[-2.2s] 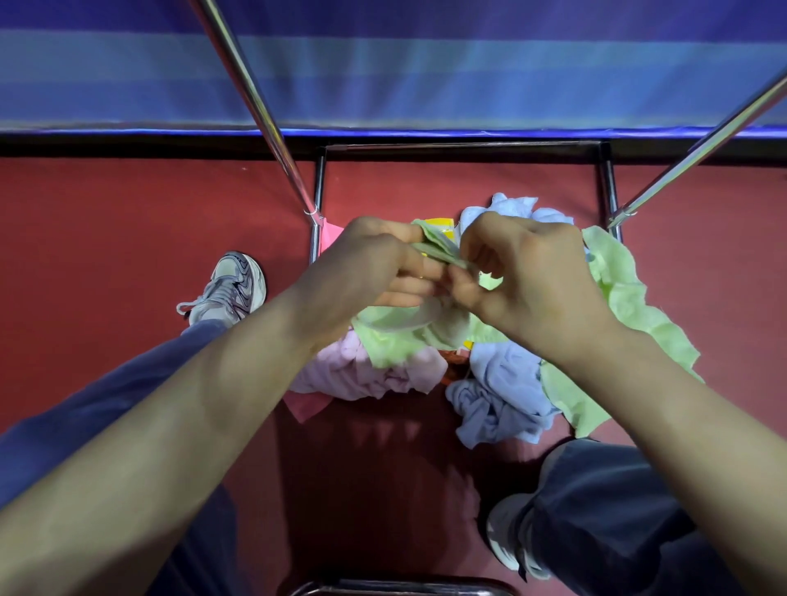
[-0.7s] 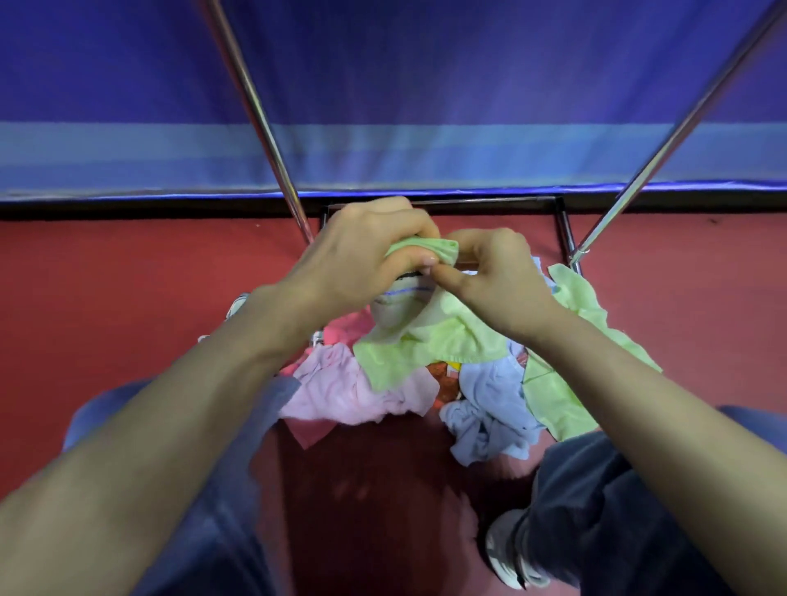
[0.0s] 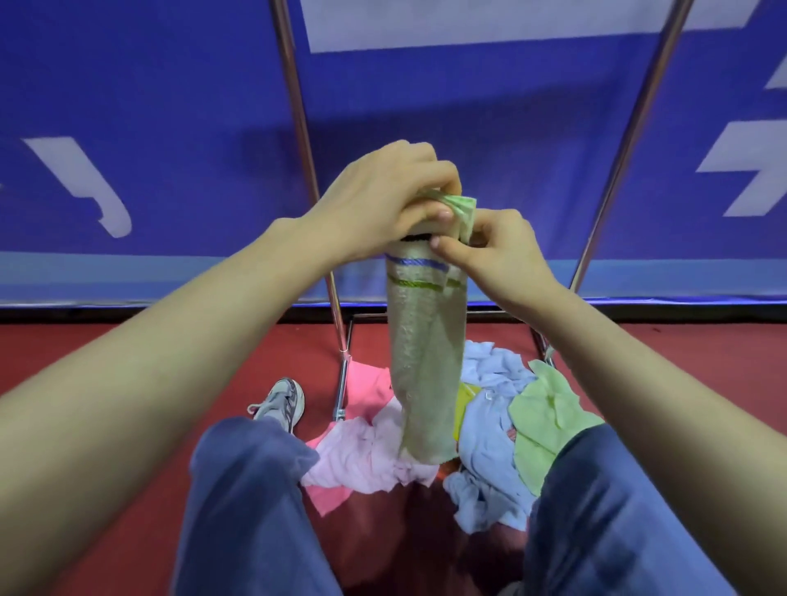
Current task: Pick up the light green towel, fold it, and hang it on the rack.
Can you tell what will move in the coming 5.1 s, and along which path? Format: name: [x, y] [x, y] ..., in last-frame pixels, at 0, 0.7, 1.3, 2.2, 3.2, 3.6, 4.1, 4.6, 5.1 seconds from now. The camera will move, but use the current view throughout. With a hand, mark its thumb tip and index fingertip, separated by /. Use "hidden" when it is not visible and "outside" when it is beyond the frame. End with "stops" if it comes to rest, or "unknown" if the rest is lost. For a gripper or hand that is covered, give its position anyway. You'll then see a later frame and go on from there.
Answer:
light green striped towel: [427, 326] [434, 382] [431, 361] [418, 370] [419, 304] [424, 308] [426, 304] [426, 306] [420, 342]
left hand: [453, 208]/[447, 196] [437, 328]/[420, 309] [400, 322]/[399, 313] [425, 307]/[414, 295] [412, 319]/[410, 306] [420, 303]/[417, 305] [431, 320]/[421, 308] [416, 315]/[417, 306] [412, 308]/[404, 305]
right hand: [436, 238]/[455, 257] [433, 254]/[474, 288] [443, 242]/[464, 289] [426, 284]/[404, 304] [427, 306]/[443, 303] [430, 303]/[438, 324] [430, 311]/[429, 318] [420, 319]/[426, 316] [426, 323]/[422, 324]

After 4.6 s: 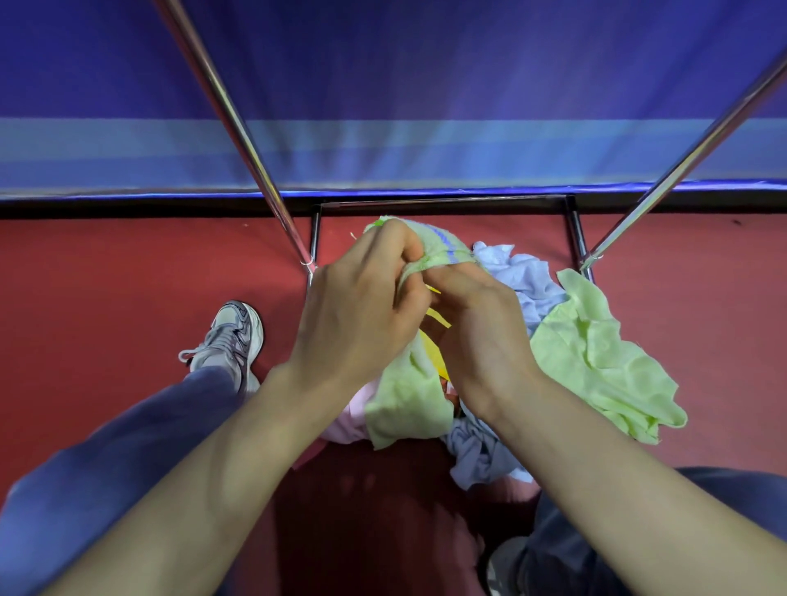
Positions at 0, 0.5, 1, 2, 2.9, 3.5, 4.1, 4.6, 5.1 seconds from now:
light green striped towel: [428, 256] [414, 327] [414, 366] [430, 238] [435, 271] [423, 221] [397, 255] [430, 216] [439, 210]
left hand: [407, 274]/[410, 256] [399, 256]/[383, 253] [412, 283]/[412, 271] [412, 276]/[399, 273] [425, 238]/[429, 207] [395, 172]/[403, 149] [354, 196]/[347, 189] [395, 282]/[401, 238] [375, 240]/[376, 213]
right hand: [415, 283]/[429, 283] [427, 284]/[419, 289] [433, 266]/[422, 287] [493, 182]/[501, 218] [515, 165]/[516, 194] [516, 167]/[402, 195] [405, 233]/[441, 234] [430, 255]/[439, 227] [439, 237]/[453, 228]

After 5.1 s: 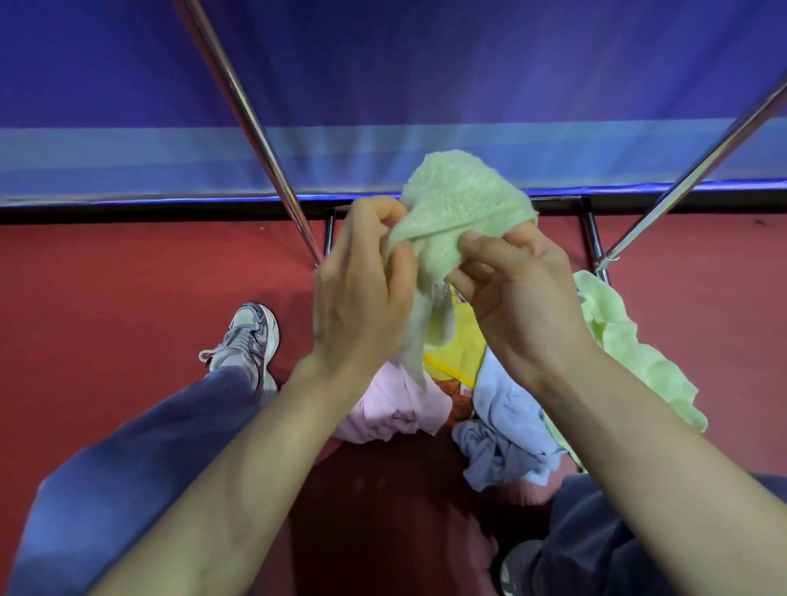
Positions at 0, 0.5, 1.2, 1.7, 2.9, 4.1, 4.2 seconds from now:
light green striped towel: [455, 215] [446, 227] [453, 230] [454, 224] [402, 267] [450, 216] [449, 219]
left hand: [392, 245]/[393, 218] [425, 240]/[421, 229] [436, 265]/[441, 241] [455, 287]/[444, 248] [412, 241]/[406, 196] [410, 278]/[415, 247] [390, 276]/[402, 242]
right hand: [454, 241]/[469, 232] [459, 238]/[435, 252] [457, 238]/[433, 249] [479, 228]/[458, 232] [423, 244]/[410, 270] [475, 216]/[482, 240] [474, 215]/[483, 247]

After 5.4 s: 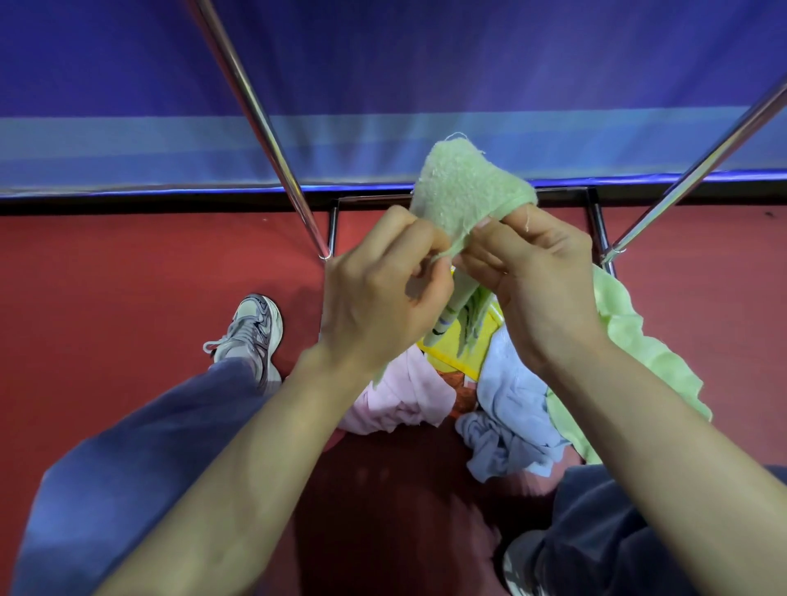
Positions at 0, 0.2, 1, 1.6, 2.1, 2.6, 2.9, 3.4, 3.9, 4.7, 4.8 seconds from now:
light green striped towel: [462, 197] [458, 201] [458, 200] [465, 200] [469, 187] [477, 174] [476, 213] [414, 285] [448, 289] [459, 306] [460, 311]
left hand: [433, 248]/[431, 253] [450, 260]/[432, 247] [411, 256]/[412, 237] [432, 268]/[419, 239] [442, 252]/[422, 240] [418, 299]/[414, 292] [411, 295]/[414, 300] [389, 258]/[402, 265] [418, 312]/[441, 235] [413, 315]/[457, 279] [418, 330]/[463, 292]
right hand: [473, 229]/[491, 249] [474, 219]/[475, 258] [466, 238]/[494, 272] [469, 243]/[493, 270] [452, 264]/[507, 249] [466, 248]/[483, 221] [508, 209]/[510, 214] [442, 298]/[446, 311] [477, 261]/[509, 286] [472, 273]/[465, 265] [472, 275]/[465, 270]

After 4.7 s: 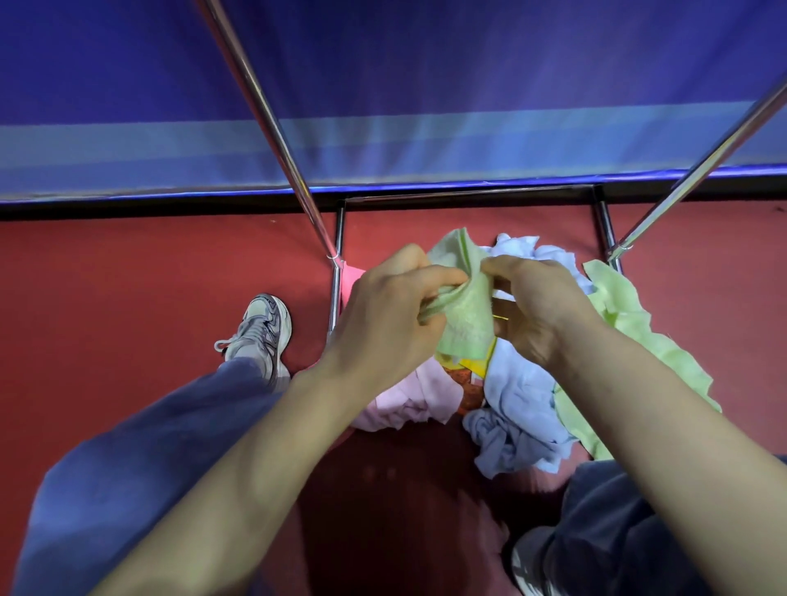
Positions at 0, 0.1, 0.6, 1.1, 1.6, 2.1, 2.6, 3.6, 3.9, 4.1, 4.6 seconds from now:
light green striped towel: [465, 301] [466, 306] [458, 268] [497, 245] [492, 194] hidden hidden hidden hidden hidden hidden
left hand: [420, 310]/[463, 275] [426, 324]/[469, 288] [449, 319]/[468, 294] [420, 399]/[426, 384] [503, 264]/[447, 193] unknown
right hand: [478, 269]/[471, 261] [478, 271]/[471, 266] [478, 276]/[472, 266] [571, 195]/[562, 191] [559, 182]/[526, 173] unknown

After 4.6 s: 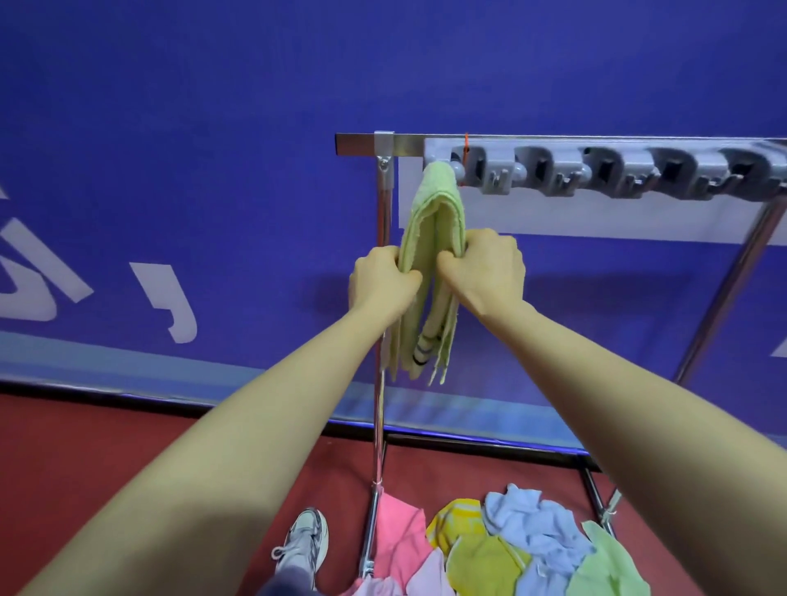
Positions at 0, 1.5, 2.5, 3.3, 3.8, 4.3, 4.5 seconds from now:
light green striped towel: [434, 240] [425, 265] [428, 270] [432, 262] [432, 279] [437, 258] [436, 271]
left hand: [412, 274]/[410, 278] [406, 383]/[413, 372] [414, 381]/[409, 381] [400, 363]/[403, 360] [410, 375]/[410, 372] [414, 359]/[409, 355] [412, 372]/[411, 368]
right hand: [453, 259]/[461, 269] [420, 387]/[434, 383] [452, 258]/[465, 242] [448, 158]/[424, 142] [437, 185]/[430, 179] [461, 157]/[448, 154] [452, 180]/[453, 186]

